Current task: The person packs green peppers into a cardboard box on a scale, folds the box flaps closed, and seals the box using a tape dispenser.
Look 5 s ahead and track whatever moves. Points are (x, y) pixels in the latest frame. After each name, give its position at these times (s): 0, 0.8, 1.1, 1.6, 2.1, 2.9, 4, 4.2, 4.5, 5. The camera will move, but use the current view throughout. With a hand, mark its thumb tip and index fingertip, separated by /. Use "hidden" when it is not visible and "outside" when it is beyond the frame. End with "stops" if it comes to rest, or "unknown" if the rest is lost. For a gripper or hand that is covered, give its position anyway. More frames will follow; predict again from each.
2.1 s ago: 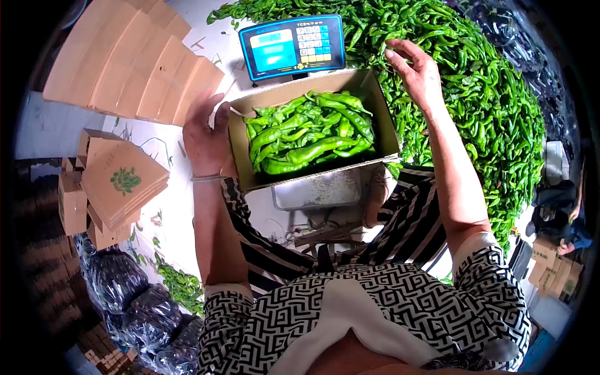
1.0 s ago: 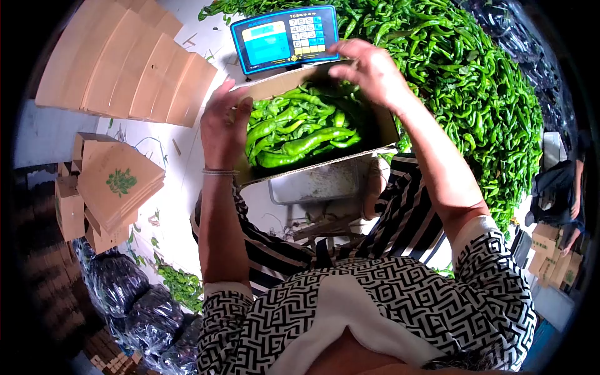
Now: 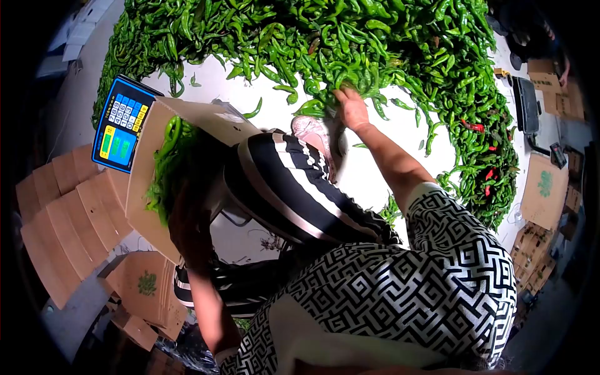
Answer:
handful of green peppers: (349, 84) (325, 89) (322, 91) (320, 92) (332, 46) hidden hidden hidden hidden hidden
green pepper: hidden hidden hidden hidden hidden hidden (163, 159) (160, 156) (109, 146) hidden
left hand: (204, 210)/(199, 193) (206, 212)/(203, 195) (205, 212)/(202, 195) (203, 217)/(198, 197) (193, 219)/(190, 207) (202, 250)/(191, 246) (162, 159)/(151, 150) (167, 161)/(156, 159) (107, 166)/(97, 145) (113, 184)/(111, 177)
right hand: (338, 108)/(335, 92) (326, 106)/(310, 91) (322, 108)/(309, 94) (320, 110)/(310, 95) (341, 42)/(327, 21) (142, 173)/(137, 157) (186, 62)/(183, 56) (188, 48)/(183, 44) (178, 30)/(173, 20) (181, 29)/(174, 14)

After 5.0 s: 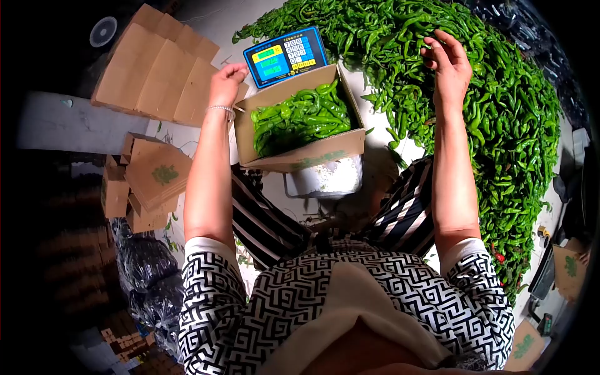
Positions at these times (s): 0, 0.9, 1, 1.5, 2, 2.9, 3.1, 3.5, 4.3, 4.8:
curved green pepper: hidden hidden hidden hidden hidden (288, 82) (274, 95) hidden hidden hidden
left hand: (245, 70)/(247, 65) (264, 129)/(266, 118) (267, 113)/(267, 103) (265, 96)/(265, 95) (264, 35)/(266, 28) (284, 82)/(279, 79) (272, 95)/(266, 92) (271, 20)/(271, 13) (264, 97)/(260, 83) (285, 137)/(292, 119)
right hand: (436, 42)/(436, 32) (423, 43)/(418, 37) (420, 42)/(415, 37) (426, 42)/(420, 38) (425, 41)/(424, 31) (411, 42)/(405, 37) (410, 40)/(404, 36) (435, 36)/(435, 24) (407, 43)/(401, 38) (404, 44)/(398, 39)

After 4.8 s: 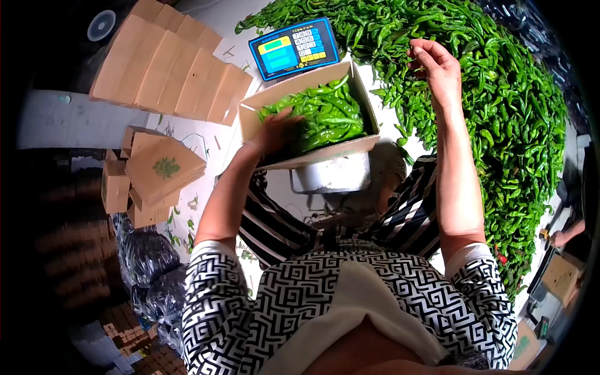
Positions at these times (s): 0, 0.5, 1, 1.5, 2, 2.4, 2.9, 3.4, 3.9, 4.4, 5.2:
cardboard box of green peppers: (310, 117) (310, 117) (310, 117) (310, 117) (310, 121) (308, 131) (310, 127) (312, 123) stops
left hand: (293, 138)/(299, 119) (290, 144)/(286, 101) unknown
right hand: (418, 48)/(411, 42) (335, 111)/(329, 79) (336, 147)/(314, 114) (336, 149)/(314, 114) (368, 112)/(383, 104) (353, 152)/(376, 137) (325, 171)/(347, 156) (325, 146)/(338, 131) (320, 160)/(312, 130) (319, 158)/(315, 129) (311, 157)/(304, 119)

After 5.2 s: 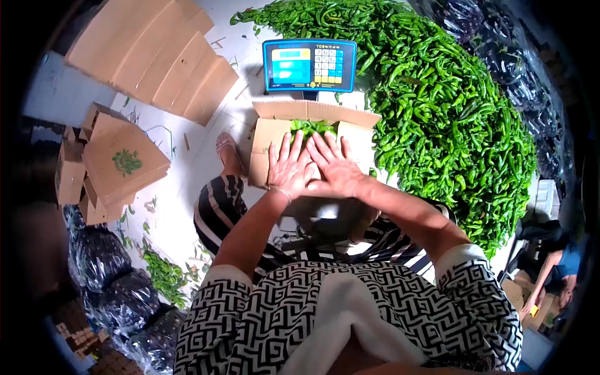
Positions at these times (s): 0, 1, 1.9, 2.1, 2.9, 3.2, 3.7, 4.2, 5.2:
cardboard box of green peppers: (312, 148) (307, 156) (310, 157) (310, 153) (307, 151) (312, 157) (314, 157) (312, 171) (312, 169)
left hand: (313, 166)/(310, 141) (308, 162)/(300, 138) (313, 157)/(305, 138) (314, 153)/(309, 131) (316, 153)/(310, 135) (311, 156)/(310, 134) (309, 151)/(312, 131) (279, 142)/(273, 126) (285, 136)/(271, 124)
right hand: (310, 186)/(310, 145) (310, 168)/(308, 146) (307, 120)/(317, 128) (307, 117)/(319, 125) (225, 156)/(211, 133) (318, 135)/(321, 104) (331, 142)/(337, 118) (337, 164)/(356, 150) (361, 169)/(358, 166)

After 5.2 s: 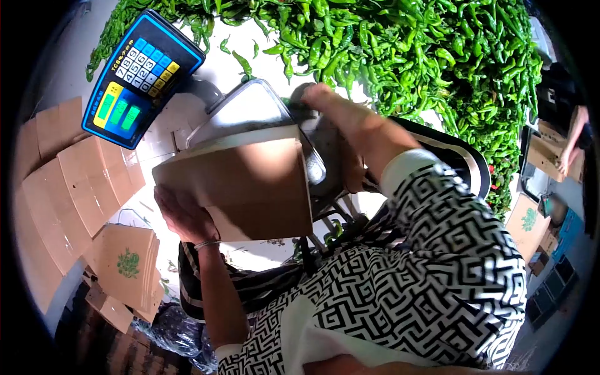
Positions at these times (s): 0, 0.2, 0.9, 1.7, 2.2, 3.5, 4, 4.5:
cardboard box of green peppers: (239, 186) (241, 186) (231, 181) (183, 179) (242, 206) (239, 179) (227, 201) (229, 215)
pepper scraps and cardboard strips: hidden hidden hidden hidden hidden (276, 294) (276, 294) (280, 281)
left hand: (179, 192)/(161, 187) (178, 193)/(164, 186) (170, 194)/(158, 187) (167, 191)/(149, 183) (170, 206)/(145, 203) (194, 184)/(170, 178) (229, 193)/(221, 174) (292, 263)/(285, 260)
right hand: (312, 101)/(308, 99) (359, 37)/(353, 31) (391, 106)/(390, 101) (396, 230)/(399, 225) (404, 181)/(403, 172) (287, 235)/(245, 185) (284, 224)/(249, 191) (281, 228)/(252, 200)

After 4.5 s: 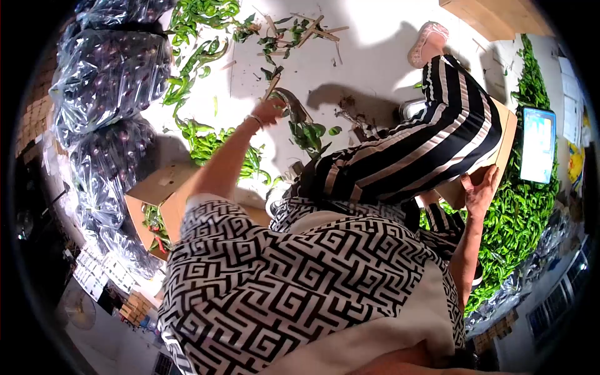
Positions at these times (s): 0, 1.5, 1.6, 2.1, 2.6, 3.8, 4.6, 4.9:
cardboard box of green peppers: (497, 150) (500, 151) (503, 153) (510, 130) (495, 165) (509, 135) (509, 131) (508, 127)
pepper scraps and cardboard strips: (275, 92) (265, 89) (270, 89) (256, 76) (256, 76) hidden hidden hidden
clump of dark pepper leaves: (307, 136) (307, 136) (307, 136) (304, 129) (267, 84) hidden hidden hidden
small heap of green peppers: (216, 148) (216, 148) (216, 148) (216, 148) (220, 150) (194, 112) (188, 79) (183, 87)
red pepper: (213, 167) (213, 167) (213, 167) (213, 167) (213, 169) (241, 116) stops
left hand: (283, 109)/(285, 100) (254, 92)/(262, 94) (249, 98)/(257, 97) (309, 128)/(312, 131) (225, 172)/(226, 175) (197, 129)/(203, 131) (202, 80)/(203, 78) (217, 147)/(214, 151)
right hand: (468, 177)/(488, 165) (460, 177)/(496, 166) stops

